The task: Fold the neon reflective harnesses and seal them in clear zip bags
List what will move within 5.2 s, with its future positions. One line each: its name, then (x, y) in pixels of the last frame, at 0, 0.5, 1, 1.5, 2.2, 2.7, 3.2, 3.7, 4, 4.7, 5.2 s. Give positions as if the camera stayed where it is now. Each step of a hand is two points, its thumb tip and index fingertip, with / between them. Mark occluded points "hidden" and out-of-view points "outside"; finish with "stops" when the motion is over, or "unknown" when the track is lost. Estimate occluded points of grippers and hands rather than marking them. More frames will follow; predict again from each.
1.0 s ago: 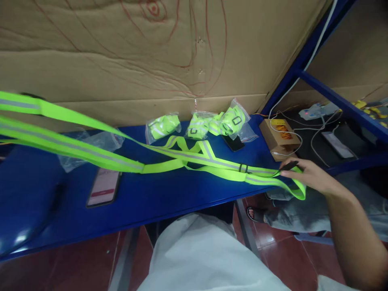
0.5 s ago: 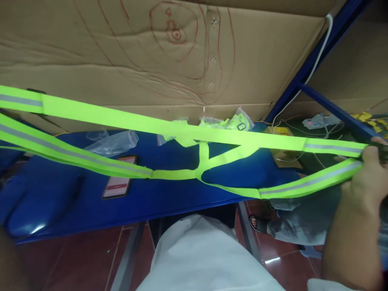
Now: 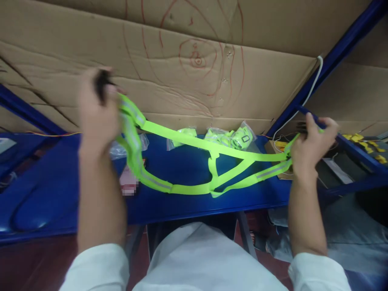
neon reflective harness: (212, 162) (210, 160) (208, 158) (209, 172) (199, 142) (198, 145) (204, 143) (208, 146) (205, 149) (199, 152) (202, 154)
left hand: (111, 90)/(110, 64) (201, 126)/(204, 112) (197, 122)/(194, 108) (200, 126)/(201, 103) (208, 128)/(203, 93) (197, 135)/(203, 112) (191, 121)/(204, 117) (214, 128)/(213, 119) (212, 129)/(215, 126) (208, 125)/(205, 120) (212, 133)/(214, 126)
right hand: (302, 135)/(308, 114) (211, 125)/(205, 105) (208, 123)/(208, 99) (206, 128)/(202, 103) (209, 135)/(203, 104) (212, 124)/(217, 124) (229, 102)/(221, 109) (216, 115)/(214, 116) (216, 107)/(216, 122) (204, 113)/(201, 116) (210, 123)/(214, 118)

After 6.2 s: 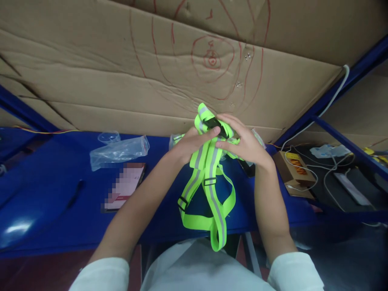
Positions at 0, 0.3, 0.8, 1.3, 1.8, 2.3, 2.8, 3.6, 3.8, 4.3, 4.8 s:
neon reflective harness: (209, 168) (211, 162) (215, 165) (219, 165) (211, 159) (216, 167) (211, 166) (210, 157) (205, 154) (210, 151) (210, 145)
left hand: (220, 128)/(220, 127) (211, 141)/(223, 113) (223, 137)/(224, 131) (224, 132)/(226, 127) (221, 131)/(219, 121) (219, 132)/(230, 135) (218, 130)/(220, 127) (202, 105)/(222, 126) (209, 121)/(213, 117) (218, 131)/(220, 126) (211, 115)/(215, 111)
right hand: (215, 144)/(214, 117) (240, 118)/(231, 127) (242, 115)/(229, 120) (232, 126)/(228, 125) (227, 135)/(217, 128) (226, 126)/(226, 122) (225, 141)/(223, 108) (221, 133)/(213, 122) (217, 146)/(213, 116) (216, 125)/(226, 115) (222, 132)/(222, 126)

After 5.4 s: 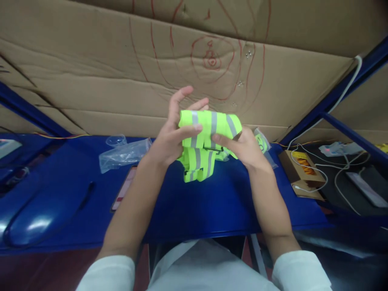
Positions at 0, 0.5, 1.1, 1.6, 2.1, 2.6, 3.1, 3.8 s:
neon reflective harness: (207, 139) (223, 126) (219, 141) (221, 133) (225, 122) (221, 129) (212, 125) (221, 127)
left hand: (207, 129)/(198, 87) (227, 140)/(229, 140) (209, 124)/(218, 118) (214, 140)/(211, 106) (209, 115)/(230, 118) (204, 108)/(214, 114) (207, 129)/(206, 99) (225, 124)/(216, 108)

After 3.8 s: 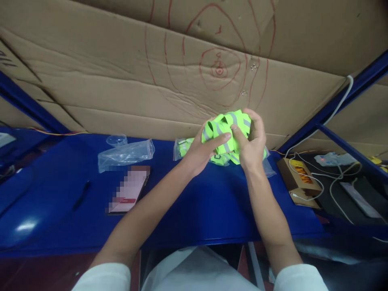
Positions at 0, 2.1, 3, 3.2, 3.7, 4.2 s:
neon reflective harness: (226, 134) (229, 163) (219, 173) (219, 174) (218, 178) (214, 186)
clear zip bag: (126, 154) (174, 158) (184, 176) (185, 175) (185, 176) (181, 189)
left hand: (231, 133)/(221, 117) (193, 158)/(184, 158) (209, 193)/(208, 160) (210, 192)/(208, 160) (209, 196)/(214, 165) (207, 206)/(208, 176)
right hand: (234, 127)/(242, 112) (230, 164)/(231, 155) (220, 178)/(220, 166) (217, 179)/(219, 166) (214, 181)/(216, 170) (209, 188)/(210, 181)

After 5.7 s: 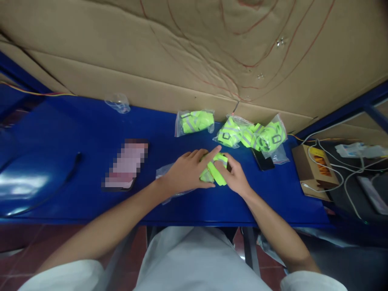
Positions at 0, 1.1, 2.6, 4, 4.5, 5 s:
neon reflective harness: (214, 169) (184, 173) (188, 185) (188, 185) (188, 186) (201, 165)
clear zip bag: (181, 178) (184, 174) (186, 185) (185, 184) (186, 185) (202, 163)
bagged neon harness: (230, 132) (230, 132) (230, 159) (220, 143) stops
left hand: (212, 183)/(219, 147) (219, 176)/(238, 158) (212, 175)/(208, 155) (212, 176)/(208, 156) (213, 177)/(208, 157) (214, 170)/(203, 134)
right hand: (216, 161)/(214, 158) (215, 176)/(219, 173) (210, 131)/(215, 144) (214, 113)/(214, 123) (217, 116)/(216, 126) (207, 179)/(212, 153)

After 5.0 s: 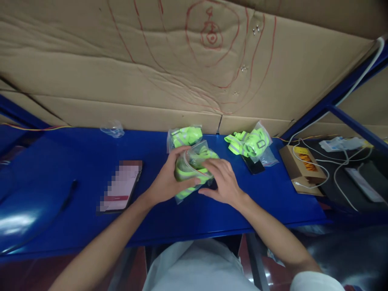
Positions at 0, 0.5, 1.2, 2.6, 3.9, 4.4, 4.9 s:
neon reflective harness: (190, 176) (194, 183) (202, 200) (198, 199) (201, 202) (199, 194) (199, 196)
clear zip bag: (190, 175) (194, 182) (202, 200) (197, 198) (201, 200) (198, 192) (198, 194)
left hand: (201, 179)/(190, 148) (189, 181)/(198, 164) (201, 172)/(203, 165) (196, 170)/(194, 163) (204, 178)/(199, 170) (198, 169)/(201, 172) (198, 170)/(202, 173)
right hand: (198, 189)/(199, 164) (205, 182)/(201, 168) (211, 177)/(211, 173) (217, 176)/(220, 180) (212, 176)/(215, 178) (216, 172)/(221, 179) (214, 172)/(218, 178)

